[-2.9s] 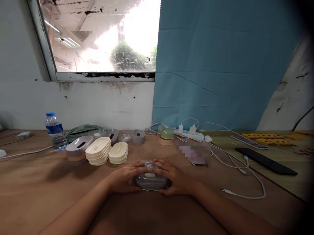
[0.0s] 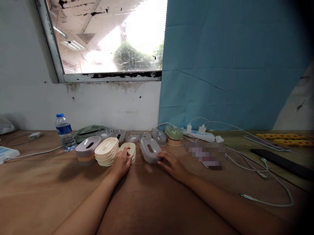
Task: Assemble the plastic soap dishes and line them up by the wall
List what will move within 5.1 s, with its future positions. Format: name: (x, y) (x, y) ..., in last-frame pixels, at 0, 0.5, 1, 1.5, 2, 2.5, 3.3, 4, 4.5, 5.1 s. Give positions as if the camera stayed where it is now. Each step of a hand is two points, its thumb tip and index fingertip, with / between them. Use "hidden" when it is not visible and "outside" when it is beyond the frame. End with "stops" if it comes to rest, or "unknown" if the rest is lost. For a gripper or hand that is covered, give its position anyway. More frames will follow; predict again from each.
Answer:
gray slotted soap dish body: (151, 149) (165, 168) (174, 155) (167, 173) (167, 177) stops
cream soap dish base: (128, 149) (132, 148) (166, 176) (162, 186) (166, 191) (164, 190) (163, 191) (165, 191) stops
clear lid with sticker: (132, 136) (132, 136) (132, 136) (132, 136) (132, 136) (133, 136) (131, 131) (163, 165) (162, 159) (165, 161)
left hand: (130, 157)/(131, 149) (137, 158)/(137, 154) (152, 180)/(154, 177) (147, 174)/(150, 167) (152, 194)/(159, 178) (137, 143)/(138, 133) (132, 129)/(126, 122) (145, 156)/(144, 150) (154, 173)/(151, 152) (170, 193)/(158, 157)
right hand: (160, 162)/(156, 157) (172, 186)/(175, 173) (181, 164)/(185, 161) (175, 190)/(172, 173) (179, 199)/(165, 172) (179, 198)/(164, 171) (179, 199)/(164, 170) (173, 186)/(172, 156) (174, 163)/(177, 149) (166, 185)/(172, 154)

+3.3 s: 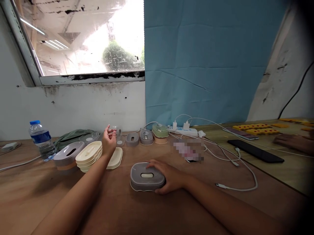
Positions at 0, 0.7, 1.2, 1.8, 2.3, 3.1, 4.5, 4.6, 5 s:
gray slotted soap dish body: (147, 176) (146, 178) (146, 178) (146, 178) (146, 178) (146, 179) (147, 182) stops
cream soap dish base: (146, 191) (146, 192) (147, 191) (147, 191) (147, 191) (146, 191) (147, 198) stops
clear lid with sticker: (114, 133) (141, 166) (141, 160) (142, 162) (146, 168) (146, 173) (148, 174) (147, 175) (145, 177)
left hand: (115, 131)/(110, 125) (126, 158)/(126, 152) (133, 175)/(132, 153) (148, 193)/(138, 158) (129, 171)/(127, 153) (138, 192)/(142, 168) (135, 149)/(137, 141) stops
right hand: (160, 197)/(147, 169) (153, 185)/(151, 155) (154, 162)/(158, 148) (145, 185)/(152, 154) (157, 178)/(152, 156) (157, 188)/(149, 164) (164, 192)/(154, 166) (163, 194)/(153, 167) (161, 195)/(152, 169)

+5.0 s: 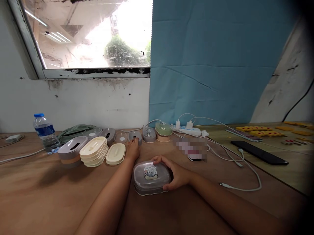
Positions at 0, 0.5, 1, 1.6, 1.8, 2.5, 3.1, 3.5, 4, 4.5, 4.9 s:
gray slotted soap dish body: (151, 179) (153, 180) (152, 180) (150, 182) (149, 182) (148, 181) (152, 135) (148, 129) (148, 130) stops
clear lid with sticker: (151, 173) (152, 173) (152, 174) (151, 174) (150, 176) (149, 174) (153, 132) (148, 126) (148, 127) (150, 126) (150, 126)
left hand: (137, 147)/(139, 139) (137, 152)/(141, 153) (148, 200)/(152, 172) (143, 208)/(149, 173) (142, 205)/(147, 175) (140, 200)/(145, 174) (130, 160)/(131, 151) (130, 162)/(134, 158) (131, 163)/(135, 161) (130, 162)/(134, 162) (125, 161)/(129, 158)
right hand: (165, 191)/(156, 165) (169, 191)/(158, 165) (172, 191)/(159, 165) (169, 193)/(158, 166) (166, 196)/(155, 168) (166, 196)/(154, 166) (151, 144)/(160, 132) (145, 133)/(152, 126) (145, 131)/(155, 126) (139, 136)/(140, 131) (133, 146)/(134, 141)

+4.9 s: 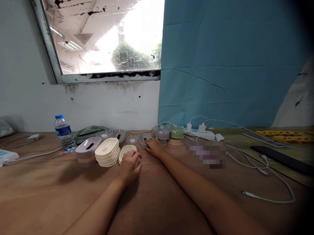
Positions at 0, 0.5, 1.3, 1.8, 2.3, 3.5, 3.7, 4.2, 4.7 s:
gray slotted soap dish body: (145, 140) (152, 145) (164, 165) (159, 164) (159, 168) (164, 183) (164, 184) (169, 191) (169, 191)
cream soap dish base: (127, 152) (128, 154) (154, 175) (158, 180) (160, 182) (161, 199) (162, 199) (168, 203) (168, 203)
clear lid with sticker: (132, 139) (132, 139) (132, 139) (132, 139) (132, 139) (135, 152) (140, 154) (150, 153) (172, 166)
left hand: (138, 163)/(142, 160) (133, 163)/(136, 160) (143, 171)/(145, 160) (150, 171)/(144, 155) (153, 181)/(147, 162) (135, 157)/(130, 149) (132, 153)/(128, 147) (139, 158)/(134, 147) (170, 192)/(165, 176)
right hand: (144, 148)/(144, 144) (154, 156)/(152, 151) (178, 181)/(173, 172) (171, 178)/(167, 164) (170, 182)/(163, 163) (176, 202)/(161, 165) (178, 207)/(161, 166) (169, 180)/(164, 163) (174, 187)/(167, 159)

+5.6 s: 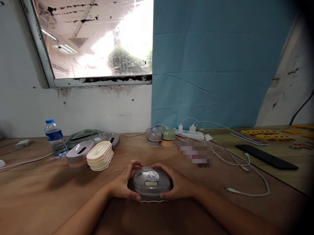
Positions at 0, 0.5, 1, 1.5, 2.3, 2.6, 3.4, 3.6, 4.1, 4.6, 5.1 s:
gray slotted soap dish body: (151, 185) (151, 186) (152, 186) (152, 187) (149, 184) (148, 183) (146, 174) (141, 171) (136, 142) (138, 140) (139, 140)
cream soap dish base: (152, 201) (153, 202) (154, 203) (153, 204) (150, 201) (149, 199) (147, 189) (141, 186) hidden hidden hidden
clear lid with sticker: (152, 178) (152, 178) (152, 179) (153, 179) (150, 178) (148, 176) (146, 168) (141, 165) (137, 139) (139, 137) (139, 136)
left hand: (139, 203)/(141, 165) (142, 208)/(148, 173) (142, 205)/(148, 173) (142, 208)/(148, 171) (137, 200)/(146, 171) (137, 197)/(145, 169) (133, 171)/(134, 158) (129, 166)/(131, 162) (125, 163)/(127, 160) (117, 156)/(120, 153) (105, 154)/(107, 150)
right hand: (163, 199)/(153, 167) (166, 201)/(154, 168) (166, 201)/(154, 169) (168, 206)/(154, 169) (163, 202)/(153, 169) (160, 201)/(152, 168) (159, 196)/(149, 168) (153, 183)/(146, 175) (137, 153)/(136, 142) (140, 151)/(140, 139) (149, 176)/(143, 169)

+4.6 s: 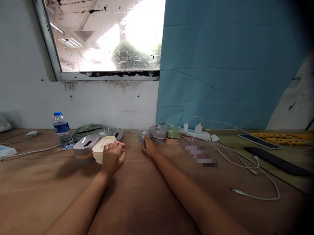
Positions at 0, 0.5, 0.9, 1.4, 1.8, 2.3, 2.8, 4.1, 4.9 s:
cream soap dish base: (104, 144) (106, 143) (119, 140) (154, 176) (150, 175) (151, 173) (151, 174) (153, 178) (153, 178)
gray slotted soap dish body: (117, 134) (117, 134) (117, 134) (117, 134) (117, 134) (119, 133) (121, 132) (155, 165) (156, 166)
left hand: (122, 151)/(125, 148) (110, 149)/(112, 145) (122, 152)/(124, 148) (148, 193)/(149, 178) (129, 145)/(131, 140) (125, 138)/(124, 135) (126, 137)/(125, 136) (139, 171)/(147, 172) (143, 175)/(146, 170)
right hand: (144, 147)/(144, 136) (154, 172)/(148, 165) (164, 164)/(164, 159) (161, 169)/(160, 165) (156, 189)/(152, 175) (154, 189)/(152, 175) (154, 188)/(153, 176) (162, 180)/(157, 158) (164, 183)/(157, 161)

